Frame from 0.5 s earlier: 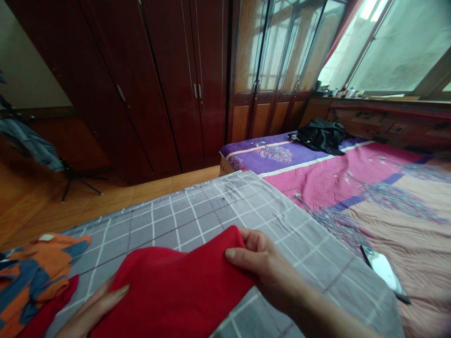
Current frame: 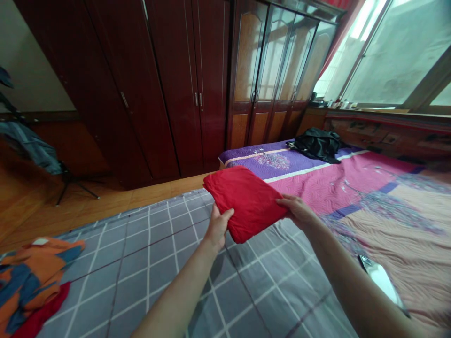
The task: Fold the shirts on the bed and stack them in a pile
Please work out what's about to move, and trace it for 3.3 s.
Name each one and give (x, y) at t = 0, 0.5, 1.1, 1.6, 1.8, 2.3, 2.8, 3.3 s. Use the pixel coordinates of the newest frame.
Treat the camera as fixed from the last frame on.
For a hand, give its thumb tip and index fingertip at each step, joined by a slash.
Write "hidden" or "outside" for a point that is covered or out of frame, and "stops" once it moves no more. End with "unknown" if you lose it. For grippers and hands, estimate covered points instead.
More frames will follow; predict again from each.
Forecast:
folded red shirt: (245, 202) (251, 219) stops
right hand: (275, 201)/(272, 201) (281, 218)/(279, 216) (253, 217)/(256, 205) (245, 208)/(248, 198) (248, 215)/(251, 204) (248, 215)/(252, 204) (264, 211)/(274, 196) (267, 211)/(276, 195)

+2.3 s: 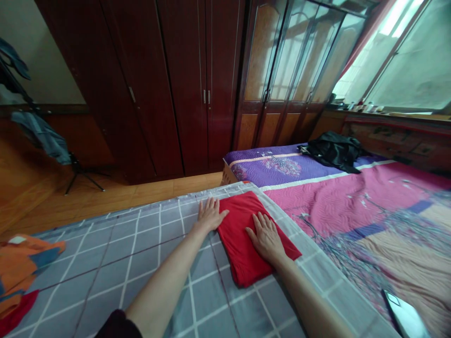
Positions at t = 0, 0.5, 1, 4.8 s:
left hand: (233, 212)/(225, 200) (261, 212)/(259, 203) (258, 204)/(262, 202) outside/(101, 311)
right hand: (248, 229)/(254, 215) (268, 226)/(281, 209) (271, 227)/(284, 208) unknown

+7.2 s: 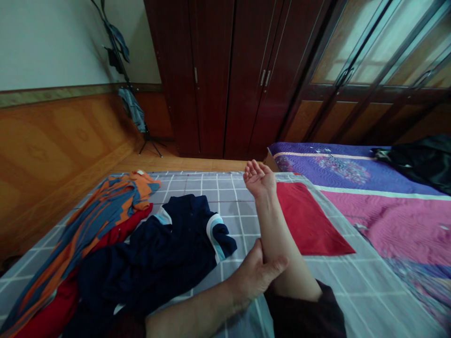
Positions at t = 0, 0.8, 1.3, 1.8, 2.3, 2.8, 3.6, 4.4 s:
navy polo shirt with light blue and white trim: (159, 258) (178, 255) (188, 258) (172, 270) (206, 225) (194, 117) (204, 233) (211, 244)
left hand: (288, 262)/(280, 242) (211, 192)/(218, 191) (208, 197)/(210, 191) (211, 219)/(207, 215) (104, 181)/(104, 168) unknown
right hand: (259, 165)/(254, 163) (221, 233)/(216, 215) unknown

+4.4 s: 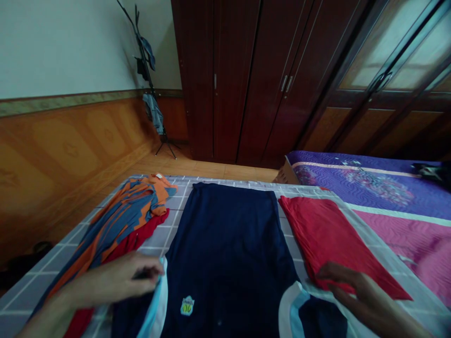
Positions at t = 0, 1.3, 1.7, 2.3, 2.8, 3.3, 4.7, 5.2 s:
navy polo shirt with light blue and white trim: (229, 263) (233, 229) (231, 229) (232, 227) (231, 231) (231, 230) (226, 234) (227, 232)
left hand: (164, 262)/(170, 263) (195, 189)/(197, 185) (188, 183)/(191, 181) (188, 179)/(190, 180) (190, 185)/(188, 184) (194, 187)/(193, 183) (188, 183)/(187, 180) (187, 182)/(187, 181)
right hand: (318, 271)/(310, 272) (277, 189)/(279, 194) (275, 187)/(276, 191) (277, 187)/(277, 191) (274, 189)/(275, 193) (273, 194)/(274, 196) (269, 191)/(270, 193) (268, 190)/(270, 196)

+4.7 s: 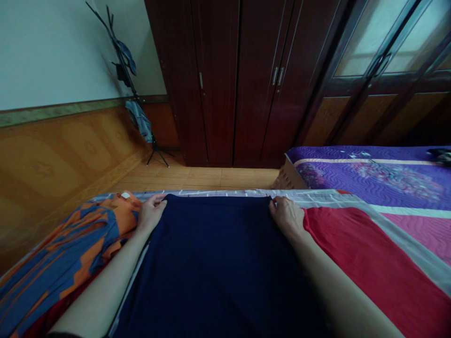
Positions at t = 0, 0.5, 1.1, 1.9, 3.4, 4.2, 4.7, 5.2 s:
navy polo shirt with light blue and white trim: (218, 272) (220, 268) (223, 266) (222, 265) outside outside (210, 334) outside
left hand: (165, 201)/(165, 196) (163, 199)/(165, 198) (167, 200)/(165, 194) (160, 200)/(168, 195) outside/(106, 334) outside unknown
right hand: (272, 201)/(274, 204) (271, 201)/(274, 208) (277, 199)/(278, 203) (274, 199)/(275, 201) (301, 305)/(305, 293) (322, 301)/(325, 308) (305, 323)/(293, 318) unknown

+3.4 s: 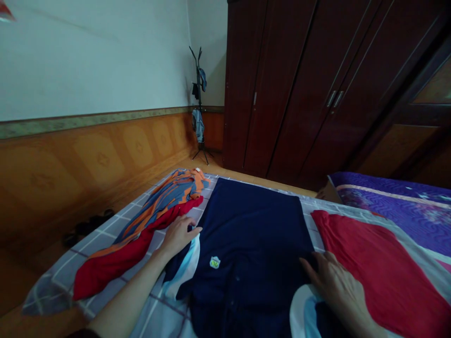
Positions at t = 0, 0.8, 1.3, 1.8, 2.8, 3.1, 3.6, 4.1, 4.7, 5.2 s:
navy polo shirt with light blue and white trim: (250, 258) (247, 256) (246, 249) (245, 250) (244, 235) (246, 234) (241, 244) (243, 259) (238, 260) (238, 255)
right hand: (307, 257)/(312, 258) (324, 264)/(325, 270) (307, 262)/(299, 261) outside/(278, 288) (256, 252)/(255, 251) (251, 294)/(246, 257) (271, 327)/(250, 306) unknown

